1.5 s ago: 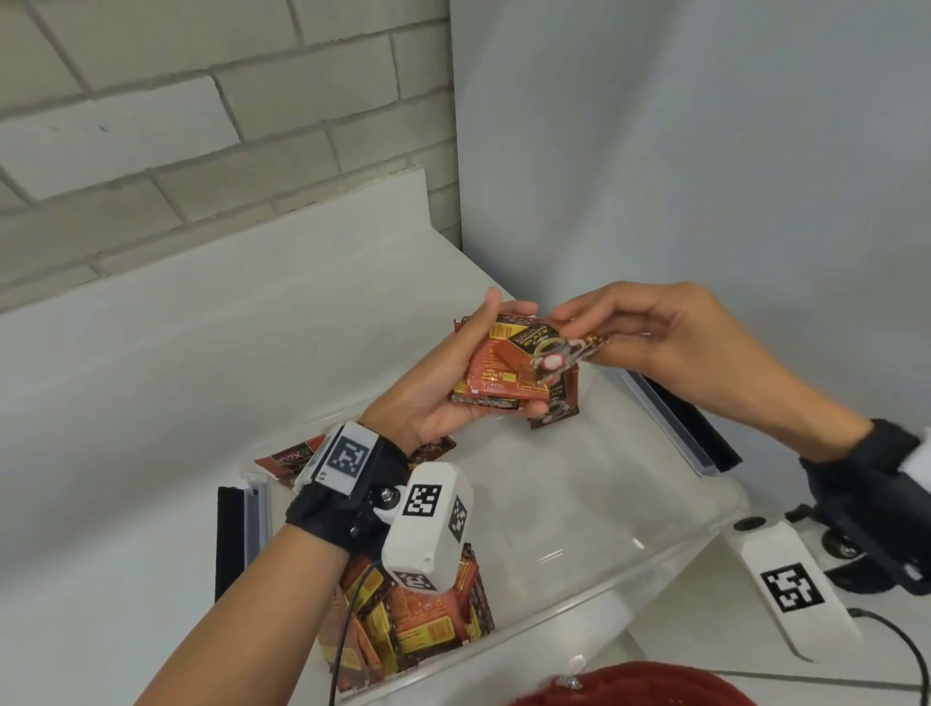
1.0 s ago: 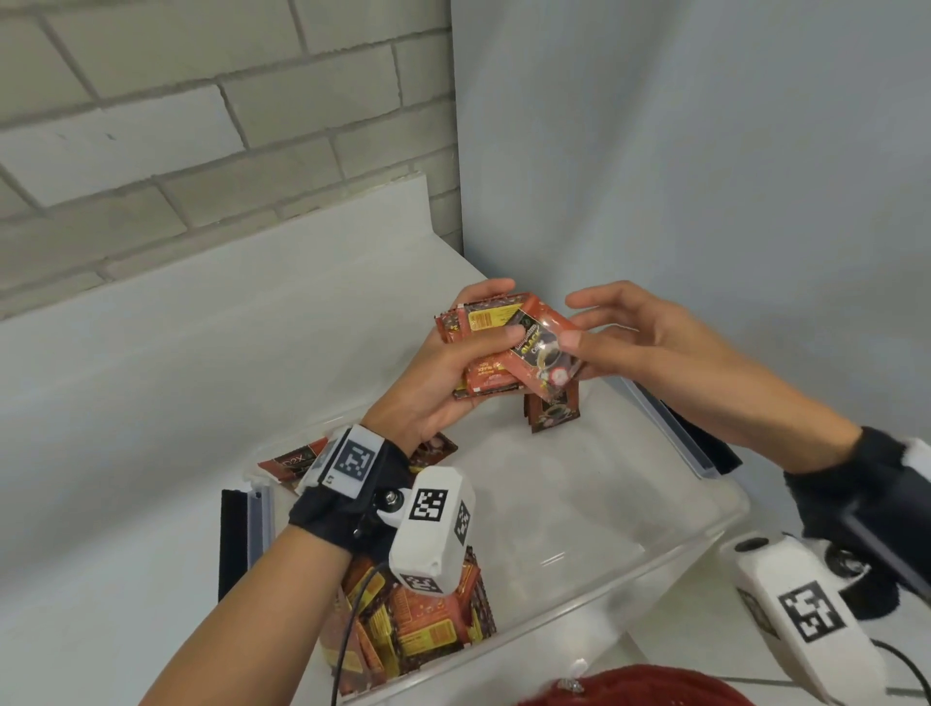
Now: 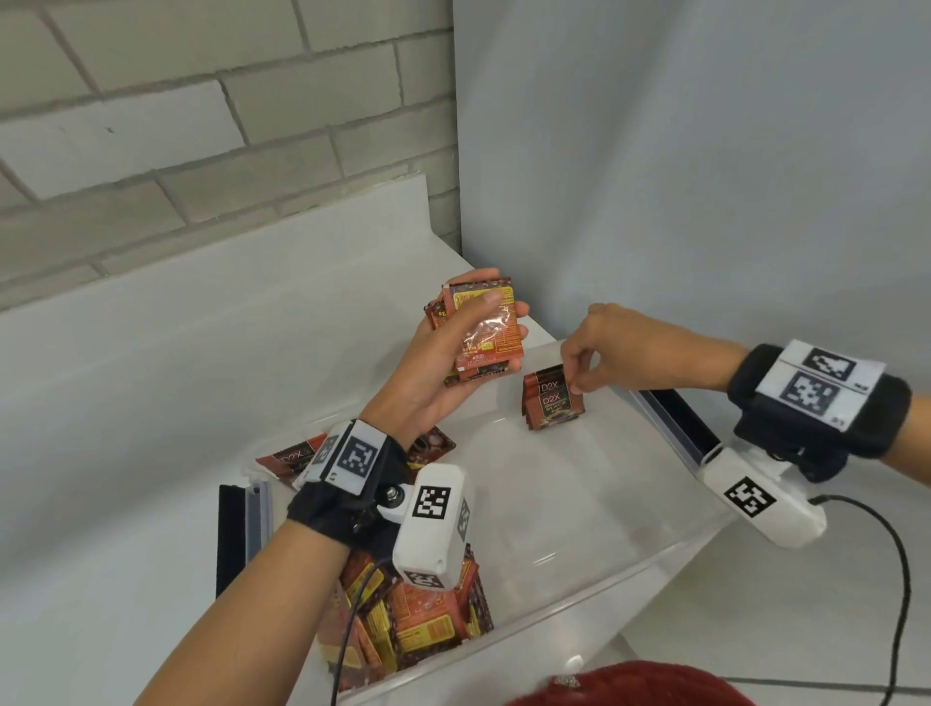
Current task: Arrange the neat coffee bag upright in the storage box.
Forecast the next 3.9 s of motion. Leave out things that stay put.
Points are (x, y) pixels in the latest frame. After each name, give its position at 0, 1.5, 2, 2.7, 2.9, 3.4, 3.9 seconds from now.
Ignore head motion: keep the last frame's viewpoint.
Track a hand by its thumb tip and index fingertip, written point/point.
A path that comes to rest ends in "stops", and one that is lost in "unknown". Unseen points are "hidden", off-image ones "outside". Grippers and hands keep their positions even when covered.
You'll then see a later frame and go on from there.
red and black coffee sachet: hidden (530, 341) (538, 371) (556, 400) stops
left hand: (499, 297)/(503, 276) (511, 320)/(514, 286) (526, 337)/(525, 291) (498, 306)/(505, 283) (498, 303)/(505, 284) (494, 318)/(506, 283) (516, 323)/(510, 279)
right hand: (573, 386)/(574, 388) (555, 344)/(549, 328) (541, 340)/(528, 300) (567, 382)/(562, 381) (564, 383)/(563, 378) (565, 386)/(561, 381) (517, 352)/(531, 349)

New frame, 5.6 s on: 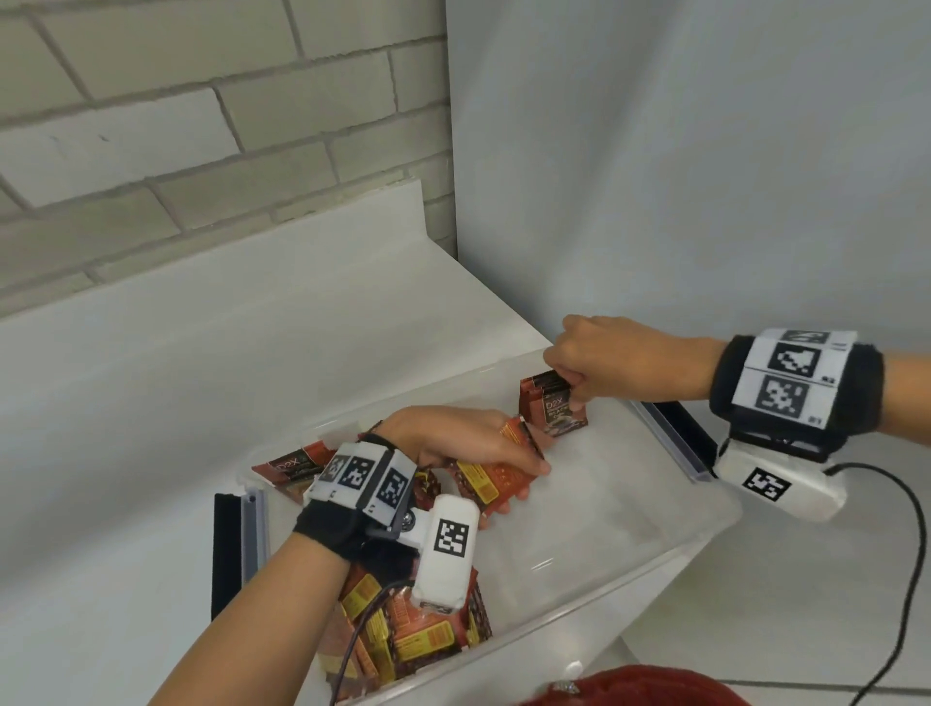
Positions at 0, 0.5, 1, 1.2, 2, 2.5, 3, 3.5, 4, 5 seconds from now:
small stack of red coffee sachets: (496, 472) (489, 470) (493, 468) (493, 467) (490, 441) (506, 386) (494, 395) (485, 348) (478, 345) (482, 352)
red and black coffee sachet: hidden hidden hidden hidden hidden (521, 387) (537, 379) (524, 391) (533, 367) (567, 415)
left hand: (552, 471)/(547, 471) (540, 465)/(524, 478) (540, 464)/(526, 466) (543, 466)/(522, 474) (529, 429)/(528, 441) (539, 362)/(555, 356) (527, 327)/(559, 364) (529, 352)/(538, 350) (526, 335)/(532, 327) (500, 316)/(523, 324)
right hand: (567, 404)/(578, 379) (571, 469)/(573, 450) (565, 446)/(568, 439) (569, 434)/(576, 430) (597, 414)/(591, 427) (543, 384)/(556, 383) (577, 375)/(569, 364) (564, 379)/(558, 387) (579, 371)/(577, 372) (591, 401)/(585, 393)

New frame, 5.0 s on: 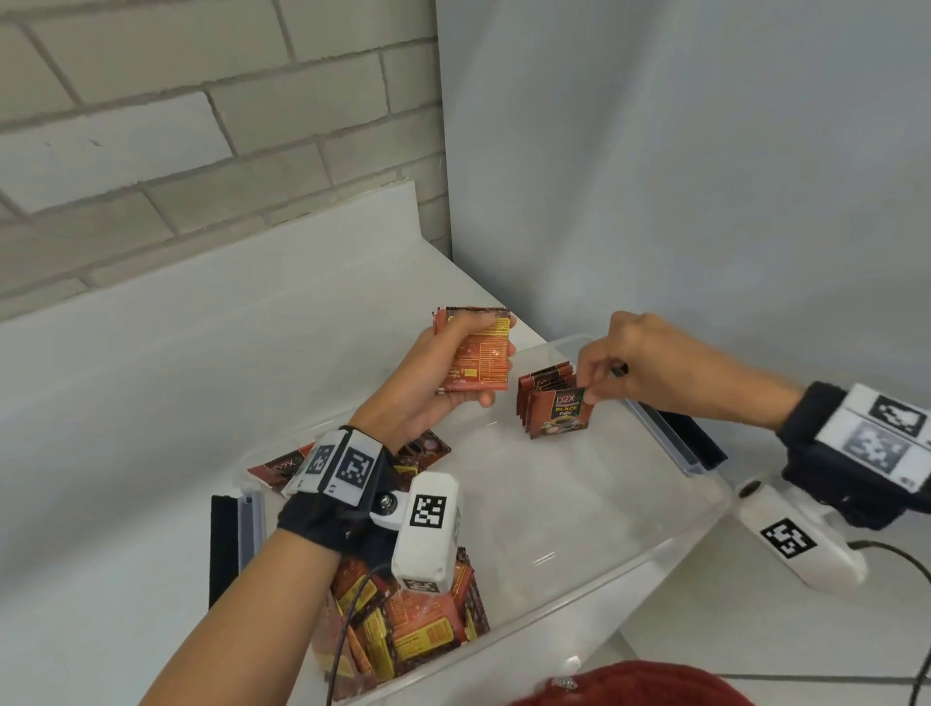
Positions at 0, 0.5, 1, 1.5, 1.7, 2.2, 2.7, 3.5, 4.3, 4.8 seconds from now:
small stack of red coffee sachets: (476, 351) (481, 350) (467, 349) (485, 364) (475, 351) (480, 348) (480, 346) (502, 333) (533, 342) (510, 347)
red and black coffee sachet: hidden hidden (505, 350) (522, 331) (527, 373) (528, 393) (559, 411) stops
left hand: (493, 315)/(516, 323) (501, 337)/(508, 333) (519, 340)/(529, 332) (486, 291)/(531, 335) (516, 343)/(525, 330) (535, 358)/(532, 340) (500, 335)/(513, 330) (497, 320)/(514, 304) (519, 351)/(529, 337) (504, 327)/(500, 292)
right hand: (585, 398)/(579, 390) (572, 396)/(560, 391) (556, 392)/(550, 374) (542, 338)/(543, 323) (551, 357)/(524, 341) (538, 364)/(528, 344) (583, 401)/(574, 396) (549, 366)/(541, 341) (533, 291)/(527, 308) (542, 369)/(545, 370)

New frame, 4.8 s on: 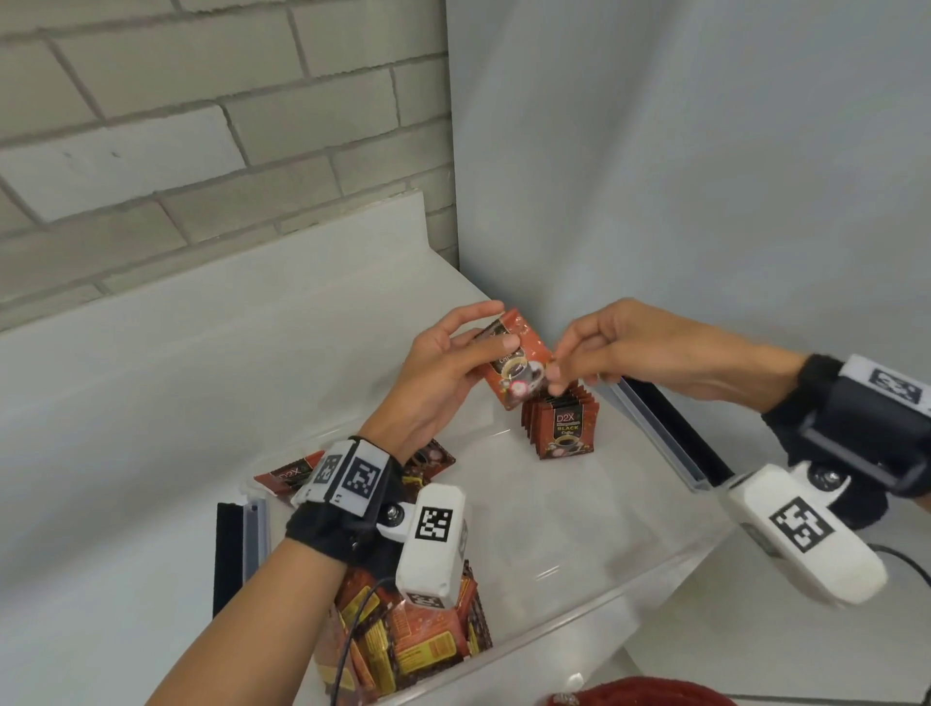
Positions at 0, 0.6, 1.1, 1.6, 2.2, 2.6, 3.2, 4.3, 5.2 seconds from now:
small stack of red coffee sachets: (516, 360) (567, 428) (574, 429) (571, 426) (571, 426) (571, 426) (571, 426) hidden hidden
large handful of orange-red coffee sachets: hidden hidden hidden hidden hidden (403, 489) (375, 493) (459, 435) (534, 386)
left hand: (510, 339)/(506, 304) (557, 405)/(558, 400) (559, 402)/(559, 411) (499, 438)/(519, 441) (531, 467)/(569, 437) (477, 415)/(496, 399) (340, 517)/(369, 475) (471, 379)/(468, 363) (531, 338)/(561, 352)
right hand: (548, 382)/(551, 383) (573, 408)/(570, 402) (562, 474)/(557, 466) (568, 465)/(560, 462) (592, 442)/(579, 443) (540, 453)/(557, 475) (371, 510)/(391, 463) (455, 396)/(446, 370) (541, 350)/(537, 309)

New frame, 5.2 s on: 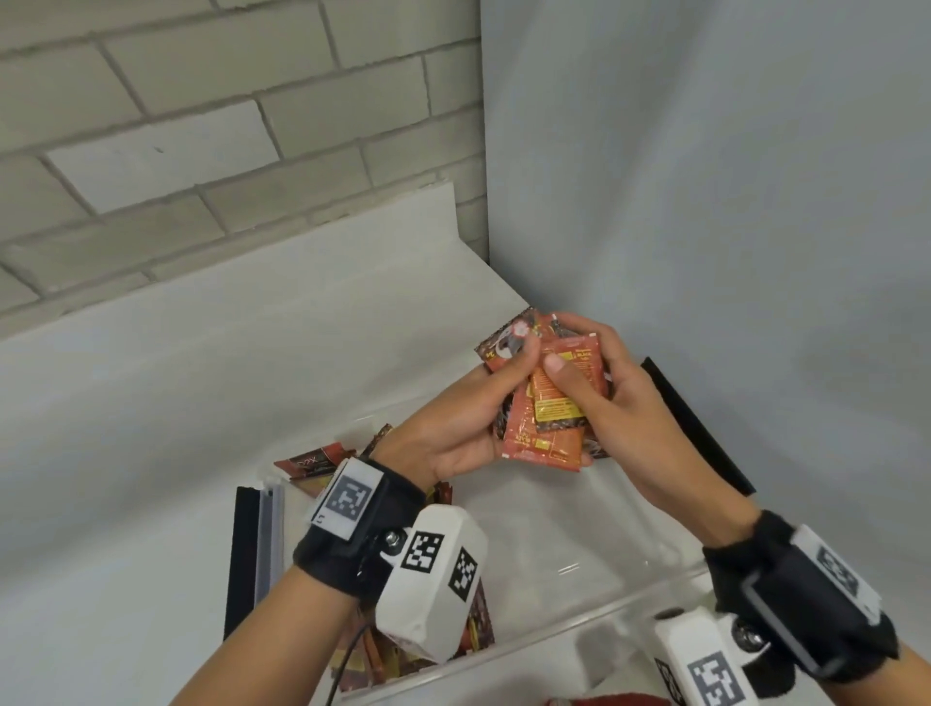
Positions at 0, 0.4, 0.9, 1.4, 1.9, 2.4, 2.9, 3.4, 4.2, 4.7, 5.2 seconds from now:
large handful of orange-red coffee sachets: (545, 390) (516, 359) (540, 369) (533, 365) (535, 365) (531, 371) (522, 361) (548, 366) (547, 371) (543, 382) (566, 352)
left hand: (545, 341)/(579, 355) (531, 349)/(540, 324) (544, 402)/(551, 363) (530, 366)/(536, 348) (508, 331)/(523, 338) (515, 344)/(517, 352) (487, 318)/(499, 325) (539, 365)/(556, 353) (508, 334)/(545, 369) (525, 309)/(526, 397) (583, 335)/(582, 329)
right hand: (554, 354)/(555, 310) (555, 362)/(554, 351) (571, 345)/(584, 337) (572, 348)/(567, 330) (568, 352)/(574, 329) (564, 355)/(569, 321) (561, 362)/(572, 352) (595, 333)/(564, 329) (576, 348)/(555, 332) (564, 353)/(544, 337) (604, 319)/(545, 327)

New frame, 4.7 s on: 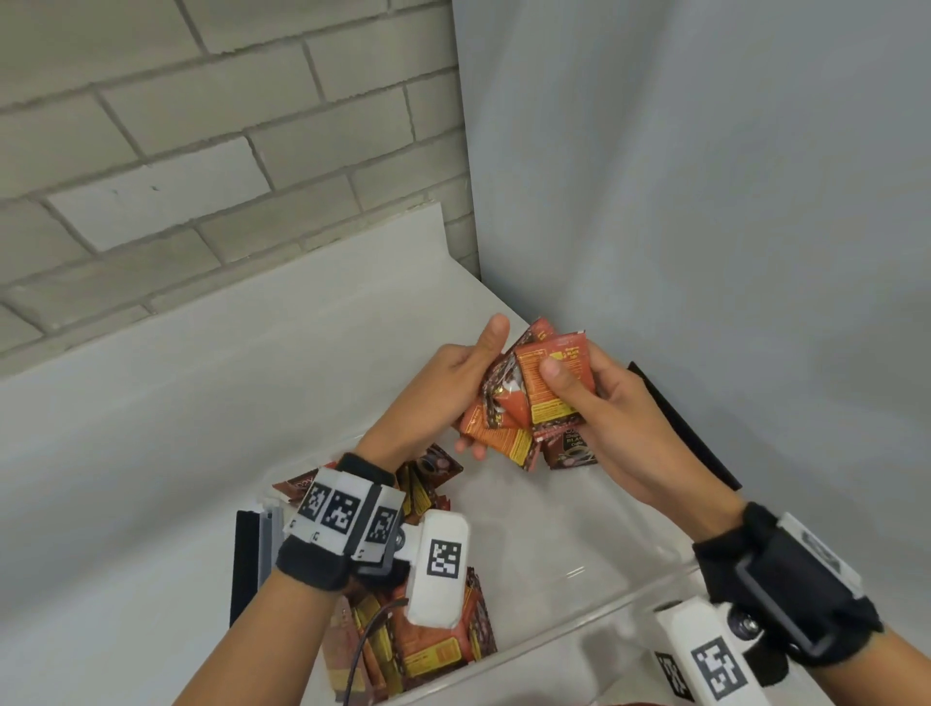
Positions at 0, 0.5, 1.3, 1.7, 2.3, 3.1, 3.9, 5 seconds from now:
large handful of orange-red coffee sachets: (529, 392) (549, 362) (549, 380) (555, 419) (576, 376) (587, 388) (560, 389) (587, 392)
left hand: (508, 322)/(516, 407) (561, 344)/(566, 338) (562, 426)/(591, 400) (595, 424)/(616, 405) (600, 402)/(584, 293) (620, 412)/(633, 266) (593, 444)/(599, 355) (563, 390)/(543, 313)
right hand: (548, 363)/(529, 348) (585, 328)/(531, 338) (539, 438)/(497, 354) (539, 477)/(514, 346) (589, 359)/(544, 359) (607, 341)/(549, 359) (508, 435)/(494, 381) (565, 415)/(542, 381)

